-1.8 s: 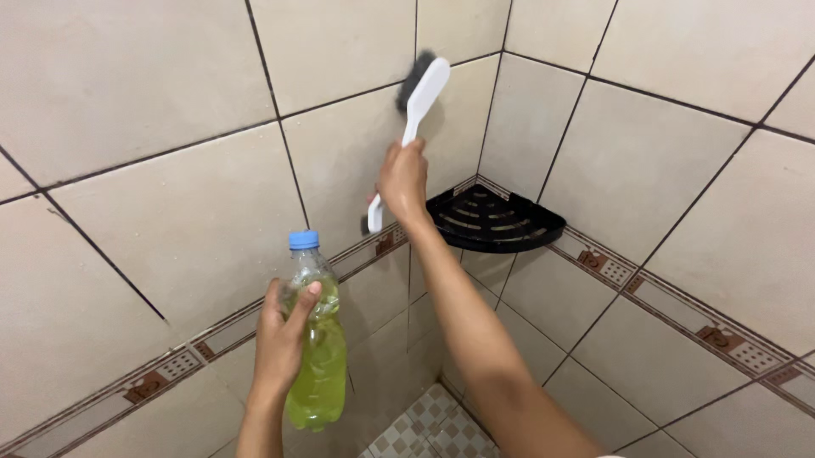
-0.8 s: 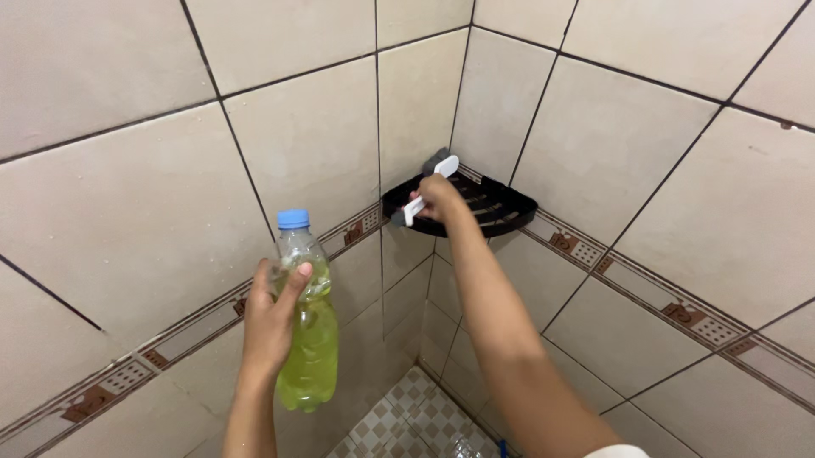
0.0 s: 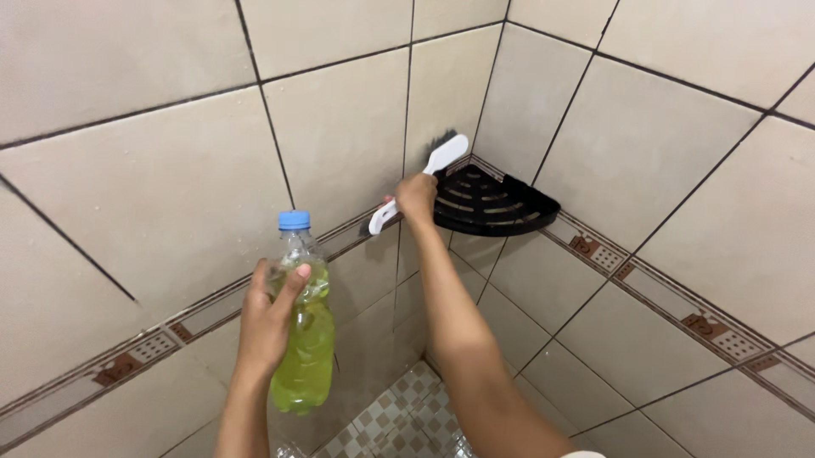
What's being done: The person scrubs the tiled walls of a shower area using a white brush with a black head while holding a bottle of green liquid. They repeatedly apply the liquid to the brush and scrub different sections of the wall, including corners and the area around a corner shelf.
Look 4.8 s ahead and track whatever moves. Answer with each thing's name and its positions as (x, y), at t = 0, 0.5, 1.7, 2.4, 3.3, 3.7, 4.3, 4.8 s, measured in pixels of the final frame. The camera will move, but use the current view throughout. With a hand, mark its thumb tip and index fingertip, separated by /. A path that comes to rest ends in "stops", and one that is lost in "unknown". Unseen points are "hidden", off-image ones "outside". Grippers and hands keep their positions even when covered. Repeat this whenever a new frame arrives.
white scrub brush with black bristles: (418, 182) (413, 219) (489, 180) (381, 214) (388, 166) (413, 131) (386, 190) (382, 189)
blue-capped bottle of green liquid: (302, 318) (304, 309) (288, 316) (284, 316) (276, 316) (282, 315) (301, 310) (297, 315)
left hand: (302, 268)/(299, 271) (307, 259)/(301, 257) (299, 271)/(300, 267) (292, 275)/(296, 269) (283, 276)/(281, 280) (292, 278)/(289, 287) (308, 272)/(310, 291) (302, 276)/(306, 287)
right hand: (406, 176)/(409, 177) (407, 209)/(410, 218) (480, 173)/(489, 202) (361, 211)/(398, 218) (375, 167)/(409, 183) (388, 147)/(418, 167) (368, 187)/(401, 198) (361, 178)/(391, 191)

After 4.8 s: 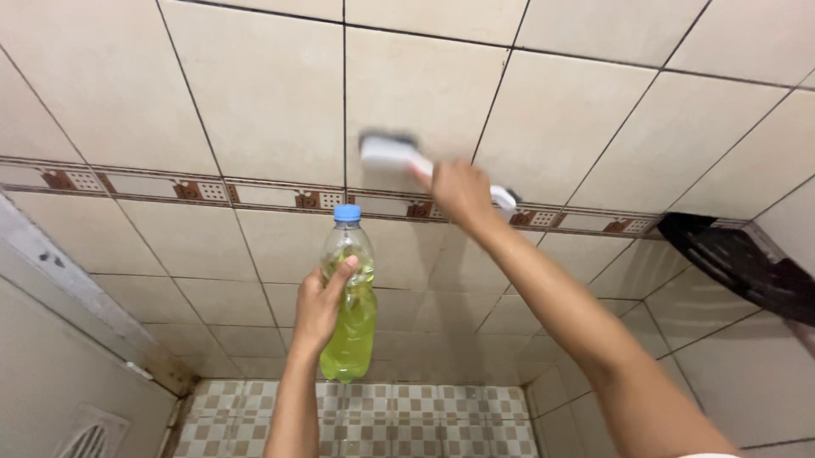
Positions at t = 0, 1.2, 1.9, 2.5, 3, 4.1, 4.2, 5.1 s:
white scrub brush with black bristles: (432, 170) (367, 158) (329, 114) (346, 227) (340, 220) (290, 238) (294, 253) (274, 256)
blue-capped bottle of green liquid: (346, 296) (283, 321) (227, 280) (212, 276) (206, 279) (172, 314) (165, 320) (141, 269)
left hand: (351, 260)/(355, 269) (281, 280)/(289, 292) (224, 241)/(240, 255) (212, 236)/(228, 250) (203, 239)/(221, 252) (195, 264)/(176, 255) (199, 271)/(181, 261) (192, 229)/(170, 226)
right hand: (410, 160)/(442, 173) (371, 161)/(380, 166) (314, 116)/(343, 126) (314, 228)/(355, 238) (308, 214)/(351, 227) (284, 220)/(304, 252) (289, 228)/(305, 261) (268, 239)/(271, 262)

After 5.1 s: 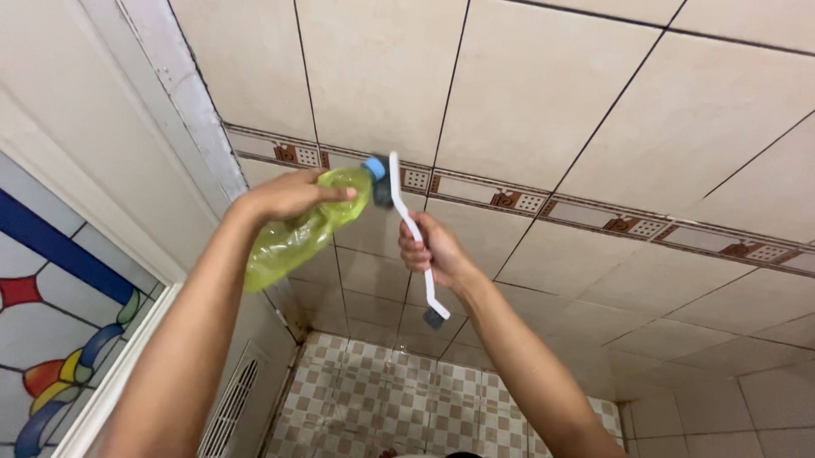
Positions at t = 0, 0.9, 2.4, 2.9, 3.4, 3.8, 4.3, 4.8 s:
white scrub brush with black bristles: (414, 229) (423, 138) (408, 114) (457, 92) (378, 37) (356, 47) (325, 43) (339, 41)
blue-capped bottle of green liquid: (308, 225) (302, 240) (291, 255) (290, 259) (282, 260) (261, 259) stops
left hand: (353, 196)/(329, 189) (301, 196)/(302, 200) (285, 213)/(281, 208) (290, 218)/(277, 218) (280, 225)/(281, 222) (258, 219)/(252, 206) (265, 220)/(244, 211) (255, 219)/(261, 216)
right hand: (410, 212)/(411, 234) (404, 127)/(423, 121) (391, 114)/(411, 119) (449, 102)/(463, 110) (355, 47)/(384, 64) (334, 54)/(362, 71) (301, 45)/(332, 61) (297, 23)/(312, 25)

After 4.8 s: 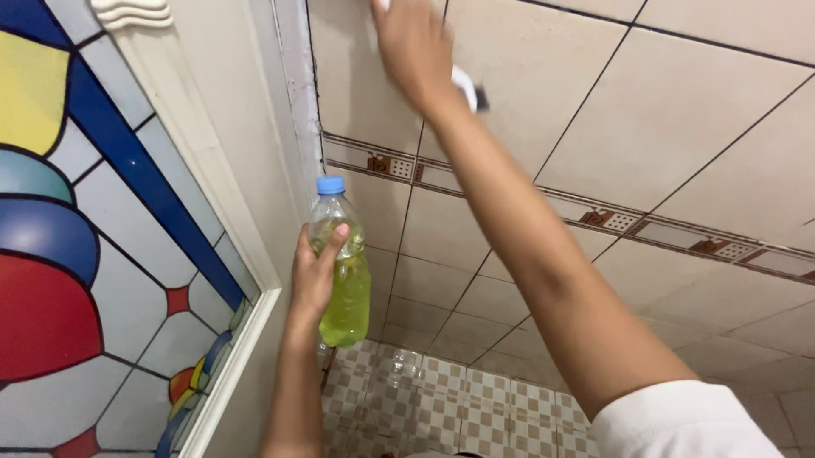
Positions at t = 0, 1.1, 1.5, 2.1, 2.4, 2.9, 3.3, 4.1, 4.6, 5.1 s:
white scrub brush with black bristles: (420, 45) (390, 200) (443, 170) (483, 233) (522, 207) (555, 209) (578, 206) (544, 253) (516, 280) (548, 272)
blue-capped bottle of green liquid: (341, 266) (340, 263) (345, 260) (384, 256) (405, 262) (440, 262) (464, 264) (491, 275) (506, 285) (492, 301)
left hand: (341, 229)/(336, 223) (342, 226)/(333, 222) (350, 226)/(345, 222) (395, 228)/(393, 230) (419, 237)/(414, 243) (455, 239)/(449, 246) (479, 244)/(471, 253) (505, 254)/(494, 268) (505, 254)/(504, 258) (529, 265)/(496, 273)
right hand: (381, 24)/(392, 26) (371, 194)/(388, 195) (426, 169)/(443, 189) (458, 221)/(482, 239) (504, 201)/(522, 222) (537, 203)/(547, 227) (559, 205)/(565, 233) (530, 246)/(543, 267) (527, 295)/(532, 308) (556, 286)/(566, 310)

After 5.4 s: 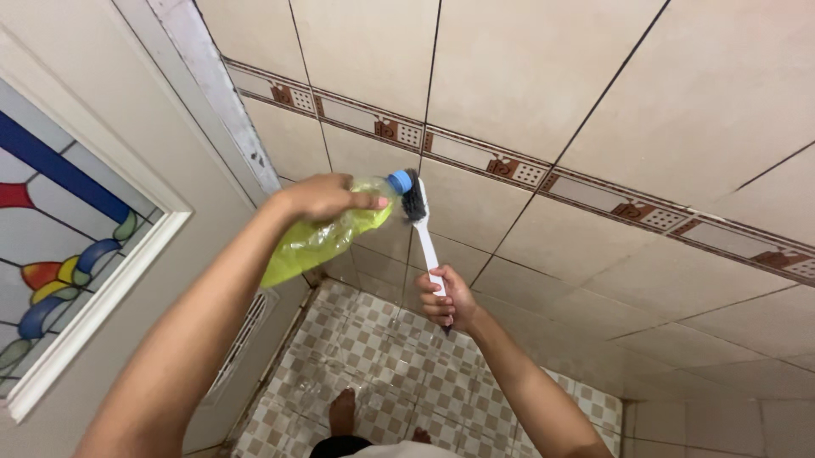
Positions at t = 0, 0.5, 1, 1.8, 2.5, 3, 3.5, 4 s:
white scrub brush with black bristles: (428, 251) (429, 255) (403, 227) (320, 168) (311, 173) (342, 174) (365, 205) (399, 229)
blue-capped bottle of green liquid: (327, 232) (332, 222) (310, 221) (234, 210) (236, 221) (240, 220) (262, 211) (292, 209)
left hand: (382, 204)/(348, 197) (393, 202)/(368, 201) (347, 178)/(342, 182) (231, 183)/(240, 183) (238, 195)/(243, 196) (240, 194)/(245, 195) (264, 186)/(269, 187) (297, 186)/(301, 188)
right hand: (432, 270)/(441, 290) (431, 274)/(442, 295) (414, 232)/(410, 267) (323, 175)/(342, 175) (315, 187)/(333, 190) (347, 187)/(364, 191) (364, 205)/(388, 205) (393, 230)/(417, 238)

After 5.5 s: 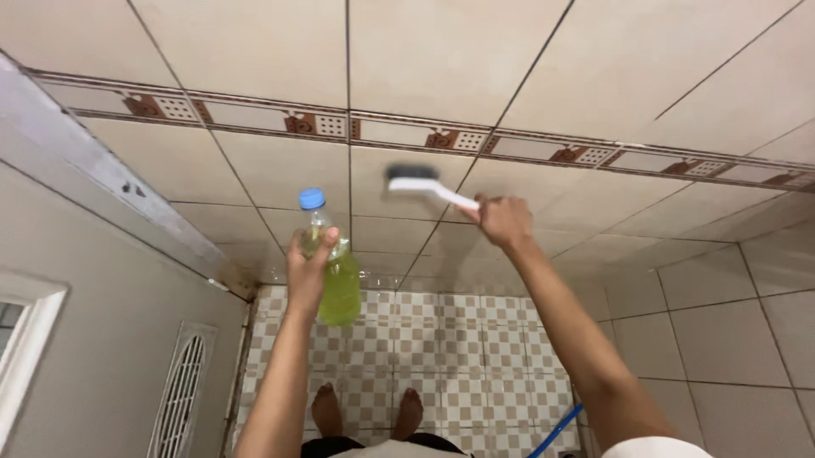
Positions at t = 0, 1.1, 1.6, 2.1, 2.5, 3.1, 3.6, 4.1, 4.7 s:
white scrub brush with black bristles: (456, 198) (471, 190) (478, 167) (488, 196) (507, 188) (451, 244) (433, 246) (478, 223) (507, 222)
blue-capped bottle of green liquid: (330, 260) (337, 255) (347, 251) (348, 253) (348, 250) (369, 257) (347, 259) (351, 269) (399, 250)
left hand: (333, 231)/(328, 235) (340, 227)/(332, 227) (352, 224)/(345, 228) (356, 226)/(346, 228) (356, 224)/(346, 224) (380, 234)/(371, 228) (361, 238)/(355, 234) (368, 247)/(366, 241) (422, 223)/(415, 221)
right hand: (464, 212)/(484, 210) (471, 203)/(488, 207) (473, 177)/(485, 199) (484, 208)/(501, 212) (509, 202)/(525, 208) (452, 255)/(424, 262) (435, 246)/(413, 244) (470, 235)/(448, 235) (499, 214)/(474, 217)

